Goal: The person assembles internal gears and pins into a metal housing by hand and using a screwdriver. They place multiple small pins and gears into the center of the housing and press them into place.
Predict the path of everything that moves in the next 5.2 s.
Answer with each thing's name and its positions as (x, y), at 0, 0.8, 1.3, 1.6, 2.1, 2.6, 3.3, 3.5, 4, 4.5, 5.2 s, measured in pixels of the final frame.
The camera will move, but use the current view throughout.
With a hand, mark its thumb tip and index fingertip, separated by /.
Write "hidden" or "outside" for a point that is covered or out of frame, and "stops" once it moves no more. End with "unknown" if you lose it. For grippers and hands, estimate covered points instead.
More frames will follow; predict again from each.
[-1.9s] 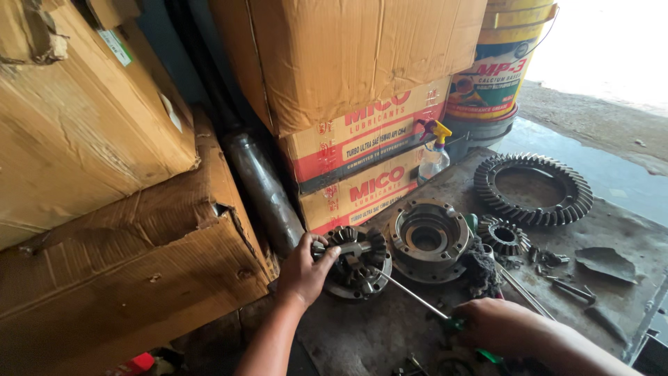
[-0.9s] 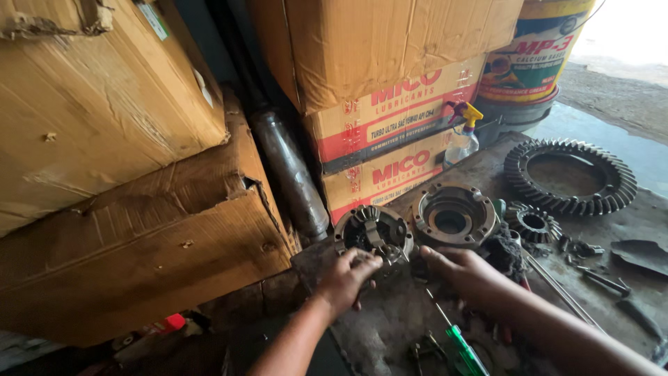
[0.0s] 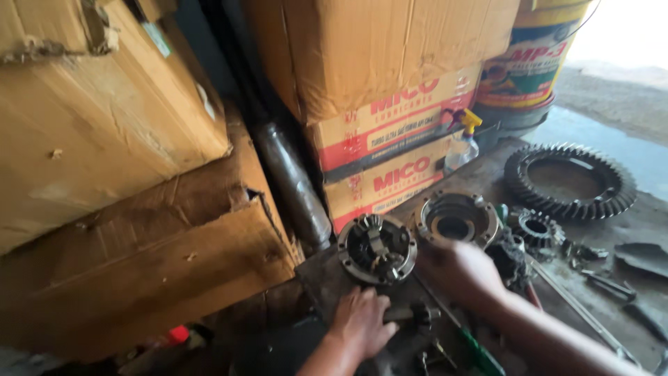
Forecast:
cross shaft with two bevel gears: (401, 313) (404, 302) (402, 298) (403, 299) (399, 302) (407, 312) (393, 296) (393, 296) (393, 296) (393, 296) (379, 282)
left hand: (393, 330)/(382, 309) (424, 324)/(400, 280) (423, 317)/(402, 277) (418, 318)/(401, 279) (417, 320)/(402, 281) (430, 315)/(406, 294) (302, 325)/(288, 328) (323, 366)/(311, 349) outside (279, 280)/(276, 285) (342, 272)/(336, 277)
right hand: (415, 258)/(427, 262) (429, 301)/(436, 298) (432, 289)/(427, 287) (431, 295)/(424, 286) (420, 305)/(427, 320) (413, 263)/(422, 263) (388, 238)/(391, 227) (379, 249)/(375, 223) (400, 290)/(383, 248) (407, 241)/(402, 210) (386, 290)/(389, 267)

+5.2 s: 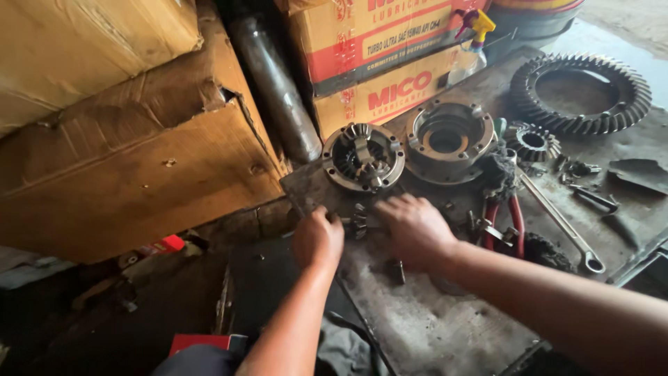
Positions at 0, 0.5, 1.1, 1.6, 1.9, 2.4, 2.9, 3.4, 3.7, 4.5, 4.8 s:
cross shaft with two bevel gears: (371, 221) (371, 231) (375, 238) (389, 237) stops
notched cross shaft with two bevel gears: (363, 154) (363, 154) (363, 154) (366, 168) (373, 170) (372, 172) (365, 173) (365, 177) (363, 178) (367, 182) (370, 196)
left hand: (334, 213)/(328, 219) (343, 227)/(340, 228) (352, 239)/(347, 238) (354, 167)/(343, 151) (365, 161)/(362, 151) (365, 161)/(358, 148) (342, 166)/(326, 149) (329, 176)/(328, 177) (327, 175)/(324, 173) (329, 174)/(329, 171) (329, 177)/(331, 179)
right hand: (379, 230)/(383, 207) (377, 241)/(379, 232) (381, 243)/(375, 224) (367, 215)/(378, 183) (374, 217)/(383, 188) (366, 211)/(384, 171) (360, 212)/(382, 184) (368, 210)/(383, 191) (364, 207)/(377, 196) (394, 152)/(398, 149) (347, 166)/(346, 154)

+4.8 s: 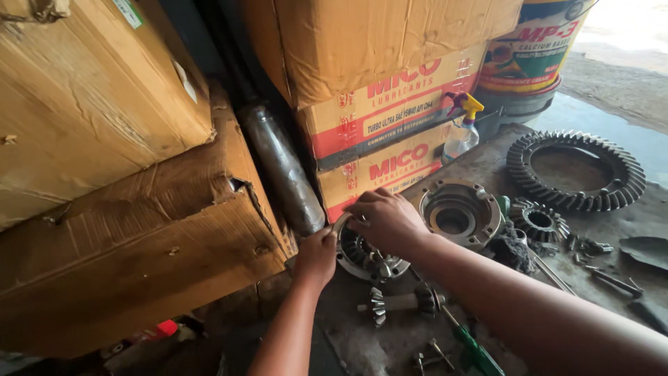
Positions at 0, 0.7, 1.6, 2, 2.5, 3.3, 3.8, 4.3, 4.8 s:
notched cross shaft with two bevel gears: (376, 254) (376, 240) (369, 239) (376, 245) stops
left hand: (333, 232)/(335, 233) (335, 245)/(318, 232) (355, 236)/(330, 216) (368, 243)/(344, 234) (360, 238)/(328, 229) (360, 236)/(337, 232) (352, 236)/(337, 235) (362, 243)/(341, 238) (367, 257)/(336, 233)
right hand: (352, 225)/(351, 213) (384, 267)/(389, 243) (394, 244)/(394, 225) (392, 251)/(386, 226) (398, 252)/(391, 217) (400, 246)/(403, 229) (393, 243)/(396, 225) stops

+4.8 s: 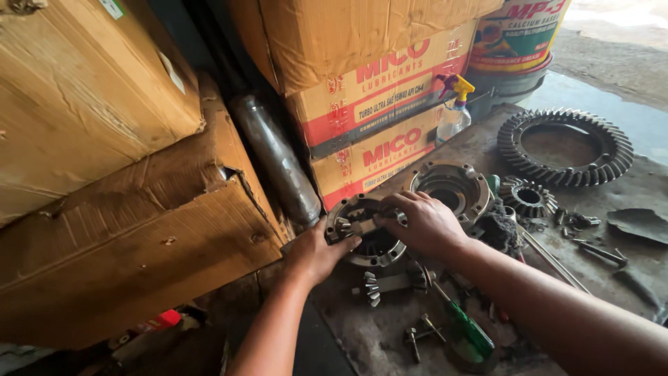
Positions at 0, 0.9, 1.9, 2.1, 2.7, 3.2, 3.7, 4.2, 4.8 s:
left hand: (358, 238)/(328, 217) (350, 245)/(325, 220) (344, 224)/(323, 225) (344, 226)/(321, 226) (349, 231)/(329, 226) (348, 232)/(329, 228) (347, 233)/(332, 228) (352, 229)/(331, 222) (349, 228)/(331, 223)
right hand: (379, 221)/(384, 207) (393, 228)/(395, 221) (398, 225)/(390, 208) (393, 238)/(391, 213) (388, 233)/(387, 210) (387, 228)/(385, 212) (390, 234)/(389, 211) (391, 231)/(392, 208) (389, 227)/(390, 206)

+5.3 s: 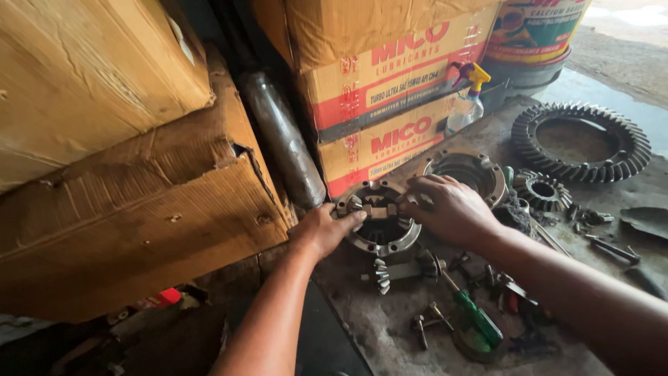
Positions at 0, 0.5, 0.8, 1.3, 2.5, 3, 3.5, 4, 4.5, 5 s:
right hand: (403, 215)/(404, 195) (391, 228)/(398, 213) (401, 214)/(406, 192) (410, 218)/(409, 198) (400, 219)/(402, 202) (408, 220)/(405, 198) (401, 219)/(402, 194) (422, 172)/(450, 137) (399, 208)/(404, 196) (402, 211)/(406, 195)

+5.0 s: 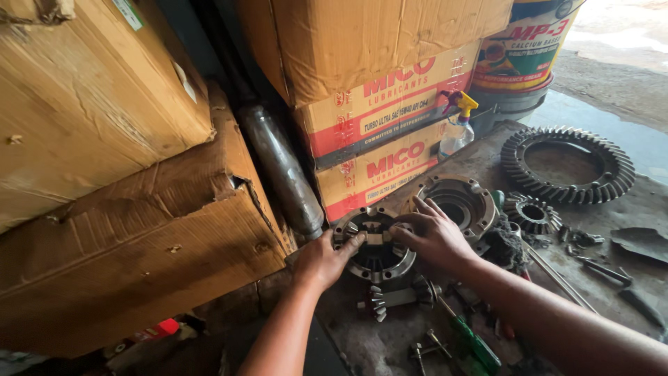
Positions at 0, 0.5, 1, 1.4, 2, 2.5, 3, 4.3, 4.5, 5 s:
right hand: (394, 234)/(399, 218) (389, 237)/(398, 217) (392, 236)/(400, 224) (389, 239)/(395, 227) (392, 251)/(400, 239) (397, 236)/(401, 228) (399, 234)/(401, 222) (391, 243)/(397, 223) (393, 248)/(393, 233) (393, 251)/(391, 221)

